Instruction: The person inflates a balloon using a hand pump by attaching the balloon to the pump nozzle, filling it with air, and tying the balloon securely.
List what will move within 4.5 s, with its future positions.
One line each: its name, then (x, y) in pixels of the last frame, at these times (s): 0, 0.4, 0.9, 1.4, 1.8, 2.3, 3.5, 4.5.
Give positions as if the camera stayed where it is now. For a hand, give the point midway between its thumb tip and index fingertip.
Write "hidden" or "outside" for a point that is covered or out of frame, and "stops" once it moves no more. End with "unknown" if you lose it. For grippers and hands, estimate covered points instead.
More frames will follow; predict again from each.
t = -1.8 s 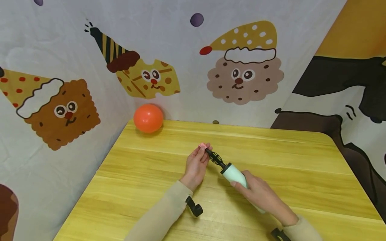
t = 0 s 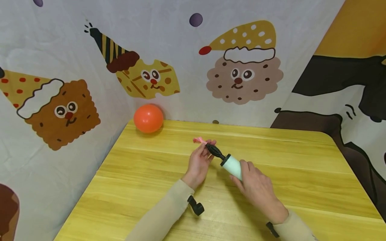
mint green hand pump: (236, 169) (235, 169) (234, 169) (233, 171) (233, 171) (231, 172) (230, 173) (226, 176)
left hand: (208, 141) (207, 142) (209, 139) (206, 139) (208, 138) (206, 139) (206, 138) (199, 139)
right hand: (237, 172) (237, 171) (234, 172) (231, 172) (232, 172) (230, 173) (229, 173) (224, 176)

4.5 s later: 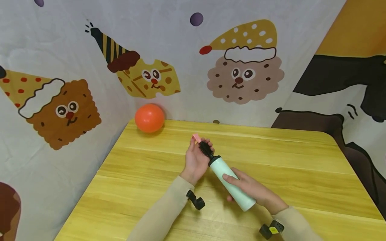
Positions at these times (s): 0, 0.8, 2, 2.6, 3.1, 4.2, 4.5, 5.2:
pink balloon: (197, 138) (192, 139) (173, 121) (184, 128) (176, 128) (181, 132) (180, 125) (179, 132)
mint green hand pump: (226, 175) (222, 173) (217, 176) (215, 172) (220, 181) (218, 177) (217, 176) (221, 179)
left hand: (200, 139) (197, 139) (188, 131) (197, 138) (191, 138) (196, 144) (194, 139) (197, 145)
right hand: (224, 176) (223, 176) (219, 180) (215, 174) (221, 183) (217, 179) (218, 180) (221, 181)

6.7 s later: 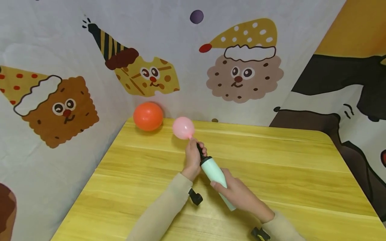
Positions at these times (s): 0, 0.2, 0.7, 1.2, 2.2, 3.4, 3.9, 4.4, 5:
pink balloon: (183, 128) (179, 122) (178, 123) (182, 128) (182, 128) (182, 129) (171, 123) (177, 129) (176, 125)
mint green hand pump: (215, 175) (218, 176) (223, 182) (216, 176) (216, 177) (217, 176) (224, 184) (218, 182) (218, 179)
left hand: (199, 141) (195, 135) (194, 137) (196, 140) (196, 143) (196, 142) (186, 136) (194, 144) (193, 139)
right hand: (216, 177) (219, 179) (223, 183) (216, 177) (215, 177) (216, 177) (226, 188) (218, 183) (220, 182)

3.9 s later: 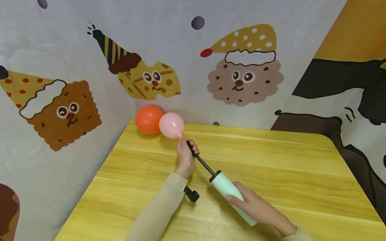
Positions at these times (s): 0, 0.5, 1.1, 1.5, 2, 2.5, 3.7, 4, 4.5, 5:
pink balloon: (172, 126) (178, 132) (177, 127) (174, 128) (185, 135) (181, 125) (178, 125) (178, 127) (185, 133) (180, 127)
mint green hand pump: (226, 187) (220, 185) (219, 182) (226, 188) (220, 183) (223, 181) (222, 181) (227, 186) (218, 180) (225, 184)
left hand: (187, 139) (195, 147) (194, 141) (190, 141) (201, 150) (197, 140) (196, 139) (195, 141) (201, 148) (196, 141)
right hand: (227, 191) (219, 186) (221, 185) (228, 192) (219, 184) (225, 184) (224, 184) (227, 189) (218, 181) (226, 187)

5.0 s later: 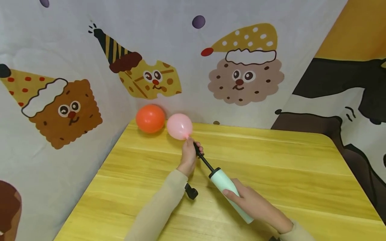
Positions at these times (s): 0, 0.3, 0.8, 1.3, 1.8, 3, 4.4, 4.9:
pink balloon: (180, 127) (180, 130) (186, 134) (182, 125) (183, 127) (181, 123) (179, 123) (185, 129)
left hand: (196, 140) (195, 143) (201, 148) (197, 139) (198, 141) (195, 137) (195, 138) (202, 145)
right hand: (226, 187) (226, 190) (218, 181) (221, 182) (224, 186) (228, 188) (231, 189) (220, 179)

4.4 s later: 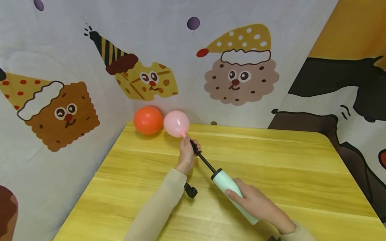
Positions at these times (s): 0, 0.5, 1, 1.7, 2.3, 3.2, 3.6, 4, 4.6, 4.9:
pink balloon: (176, 124) (182, 130) (178, 125) (183, 131) (172, 122) (183, 129) (181, 133) (179, 129) (206, 123) (207, 126)
mint green hand pump: (227, 185) (218, 178) (218, 178) (218, 180) (221, 180) (215, 177) (215, 179) (239, 183) (279, 166) (279, 165)
left hand: (192, 138) (199, 145) (193, 139) (199, 145) (191, 135) (198, 145) (196, 147) (193, 143) (200, 148) (202, 151)
right hand: (228, 188) (218, 178) (221, 181) (218, 181) (225, 183) (214, 177) (215, 179) (241, 181) (283, 169) (278, 163)

